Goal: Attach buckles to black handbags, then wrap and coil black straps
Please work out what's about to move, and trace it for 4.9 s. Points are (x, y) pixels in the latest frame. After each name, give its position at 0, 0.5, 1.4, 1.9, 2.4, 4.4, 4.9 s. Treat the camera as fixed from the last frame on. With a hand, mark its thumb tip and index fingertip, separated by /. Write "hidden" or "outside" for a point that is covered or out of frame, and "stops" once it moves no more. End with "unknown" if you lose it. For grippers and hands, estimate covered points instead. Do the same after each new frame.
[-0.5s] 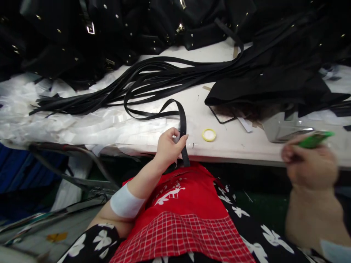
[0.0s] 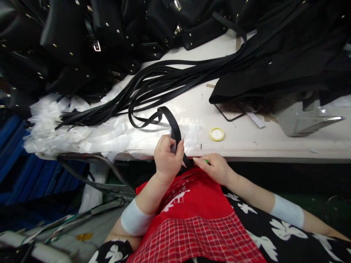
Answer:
long black strap: (160, 114) (158, 116) (160, 112) (159, 114) (157, 113) (145, 123) (137, 129)
translucent plastic sleeve: (175, 150) (174, 150) (180, 166) hidden hidden hidden (155, 159)
green lighter: (205, 161) (199, 160) (188, 160) (193, 162) (194, 162) (305, 138) hidden
left hand: (181, 142)/(176, 150) (180, 143)/(175, 151) (173, 136)/(167, 147) (174, 139)/(169, 150) (170, 139)/(169, 154) (166, 143)/(163, 157) (150, 156)/(158, 166)
right hand: (193, 159)/(207, 172) (191, 157)/(205, 171) (185, 154)/(196, 169) (189, 150)/(183, 168) (189, 151)/(195, 170) (214, 134)/(211, 132) (155, 159)/(169, 159)

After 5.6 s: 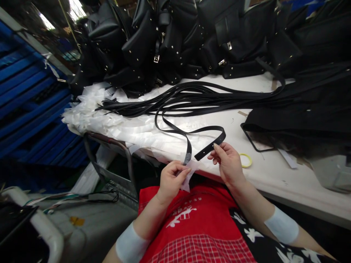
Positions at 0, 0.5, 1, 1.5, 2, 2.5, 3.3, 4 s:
long black strap: (185, 134) (189, 133) (189, 133) (186, 133) (185, 134) (181, 133) (173, 138) (177, 123)
translucent plastic sleeve: (188, 175) (189, 174) (190, 174) (187, 175) (185, 177) (177, 168) (164, 189) (159, 178)
left hand: (190, 169)/(188, 173) (192, 168)/(186, 175) (193, 167)/(188, 175) (190, 169)/(186, 175) (189, 170)/(185, 174) (181, 173)/(177, 162) (165, 175)/(174, 186) (161, 165)/(169, 174)
right hand: (214, 145)/(216, 149) (215, 145)/(217, 150) (214, 144)/(215, 149) (211, 145)/(212, 150) (200, 153)/(203, 158) (188, 154)/(187, 152) (169, 123)/(171, 130) (177, 94)/(179, 111)

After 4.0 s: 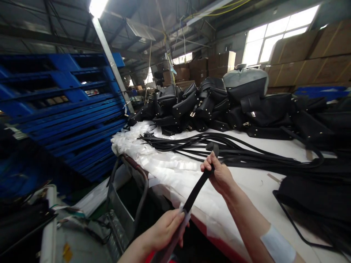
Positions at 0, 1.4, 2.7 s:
long black strap: (207, 172) (213, 189) (206, 174)
translucent plastic sleeve: (178, 228) (187, 238) (183, 236)
left hand: (184, 212)/(188, 227) (189, 226)/(192, 244) (193, 193)/(201, 208)
right hand: (214, 151)/(212, 163) (214, 166)/(214, 178) (201, 153)/(203, 169)

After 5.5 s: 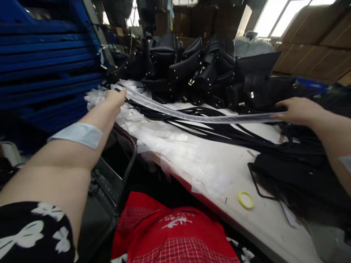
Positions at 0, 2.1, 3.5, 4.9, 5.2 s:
long black strap: (197, 118) (217, 128) stops
translucent plastic sleeve: (197, 118) (217, 128) stops
translucent plastic sleeve: hidden (146, 188) (173, 187) (175, 193) (179, 187)
left hand: (128, 88)/(122, 90) (145, 162)/(147, 166) (180, 185)/(177, 188) (181, 180)/(178, 177) (177, 187)/(178, 183)
right hand: (266, 110)/(275, 110) (163, 201)/(162, 195) (179, 189)/(182, 178) (178, 191)/(179, 193) (182, 186)/(183, 188)

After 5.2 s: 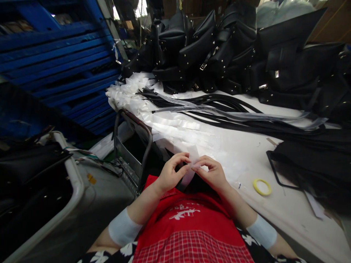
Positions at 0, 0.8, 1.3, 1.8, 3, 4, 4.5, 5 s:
translucent plastic sleeve: (190, 168) (192, 170) (186, 165) (178, 161) (198, 170) (184, 187) (181, 183) (175, 175)
long black strap: hidden hidden hidden (207, 120) (225, 123) (198, 135) (191, 138) (209, 135)
left hand: (189, 167)/(190, 164) (193, 172)/(190, 173) (191, 167)/(191, 166) (183, 163)/(183, 167) (200, 177)/(197, 183) (183, 195)/(177, 201) (182, 190)/(180, 195) (178, 181)/(179, 184)
right hand: (194, 167)/(194, 169) (192, 167)/(198, 161) (194, 166)/(193, 167) (197, 122)/(195, 122) (243, 118)/(239, 121) (194, 148)/(199, 155) (185, 159)/(186, 167) (199, 152)/(198, 160)

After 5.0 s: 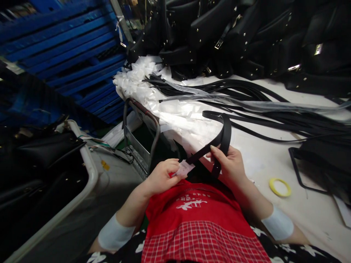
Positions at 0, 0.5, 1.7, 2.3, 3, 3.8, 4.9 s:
translucent plastic sleeve: (184, 169) (187, 166) (195, 168) (195, 170) stops
long black strap: (225, 128) (210, 130) (227, 121) (231, 121) (225, 122) (216, 125) (232, 129)
left hand: (187, 176)/(187, 179) (191, 172)/(191, 176) (199, 174)/(195, 176) (199, 175)/(200, 177) (200, 172)/(200, 175) (198, 167)/(195, 156) (201, 157)/(200, 167)
right hand: (212, 148)/(210, 156) (198, 154)/(199, 164) (227, 140)/(214, 142) (219, 143)/(214, 140) (213, 146)/(209, 144) (206, 145)/(200, 149) (230, 119)/(224, 135)

